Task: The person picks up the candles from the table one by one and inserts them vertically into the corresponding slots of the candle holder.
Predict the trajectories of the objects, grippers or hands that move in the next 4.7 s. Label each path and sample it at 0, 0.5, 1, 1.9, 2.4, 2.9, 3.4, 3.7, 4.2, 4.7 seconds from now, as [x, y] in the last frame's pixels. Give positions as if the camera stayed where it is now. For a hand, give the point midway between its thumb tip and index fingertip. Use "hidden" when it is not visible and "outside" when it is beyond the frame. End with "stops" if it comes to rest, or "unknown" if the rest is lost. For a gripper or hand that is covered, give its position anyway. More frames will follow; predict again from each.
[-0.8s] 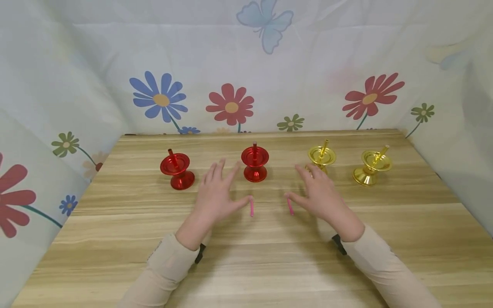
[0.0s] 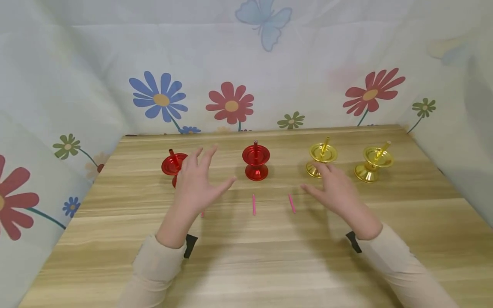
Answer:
thin pink candle: [345, 201] [345, 201] [345, 201] [345, 201] [345, 201] [345, 201] [345, 203] [341, 201] [333, 194] [332, 191]
left hand: [222, 162] [198, 152] [168, 146] [152, 153] [154, 156] [160, 161] stops
right hand: [302, 174] [313, 174] [322, 174] [330, 183] [334, 188] [334, 195] stops

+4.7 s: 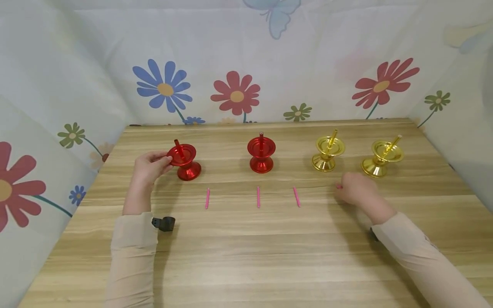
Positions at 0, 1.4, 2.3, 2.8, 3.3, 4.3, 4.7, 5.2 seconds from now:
thin pink candle: [338, 186] [324, 165] [296, 157] [282, 157] [265, 154] [238, 153] [226, 151] [216, 150]
right hand: [337, 190] [317, 170] [291, 162] [277, 160] [260, 159] [233, 157] [222, 155] [213, 154]

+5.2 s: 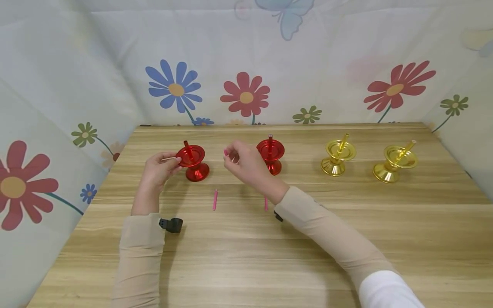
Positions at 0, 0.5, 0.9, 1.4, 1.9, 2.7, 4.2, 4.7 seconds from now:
thin pink candle: [226, 152] [214, 146] [202, 145] [190, 139] [184, 135] stops
left hand: [176, 156] [176, 156] [176, 156] [176, 156] [176, 156] [176, 156] [167, 152] [162, 143]
right hand: [222, 156] [210, 150] [199, 149] [187, 144] [181, 133] [182, 137] [189, 135] [196, 131]

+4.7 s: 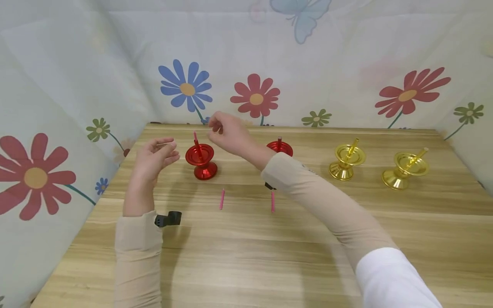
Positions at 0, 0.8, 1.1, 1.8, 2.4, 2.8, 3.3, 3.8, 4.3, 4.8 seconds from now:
thin pink candle: hidden [313, 205] [313, 205] [313, 205] [313, 205] [313, 205] [313, 205] [313, 207] [313, 205] [307, 195]
left hand: [173, 141] [203, 133] [218, 135] [242, 140] [253, 145] [259, 146] [264, 150] stops
right hand: [207, 131] [241, 123] [260, 125] [288, 142] [296, 164] [299, 178] [304, 195] [308, 201] [305, 196] [304, 196]

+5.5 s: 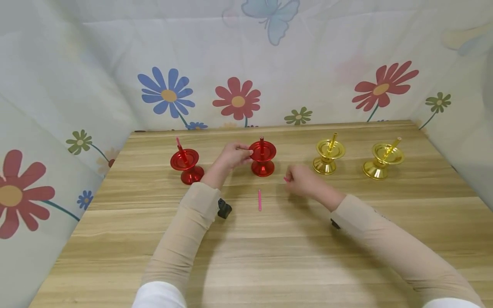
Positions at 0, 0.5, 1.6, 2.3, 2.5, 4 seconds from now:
thin pink candle: [287, 180] [283, 167] [275, 146] [273, 138] [271, 135] [262, 130]
right hand: [283, 182] [279, 171] [269, 151] [267, 142] [265, 138] [257, 129]

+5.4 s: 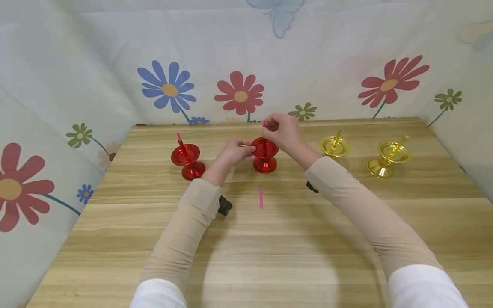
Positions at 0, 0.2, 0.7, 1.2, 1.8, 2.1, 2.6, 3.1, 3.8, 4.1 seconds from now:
left hand: [250, 147] [250, 146] [247, 147] [246, 154] [252, 168] [254, 176] [256, 189] [259, 195] stops
right hand: [259, 129] [258, 129] [262, 130] [287, 128] [313, 131] [327, 135] [344, 140] [343, 146] [339, 150] [339, 150]

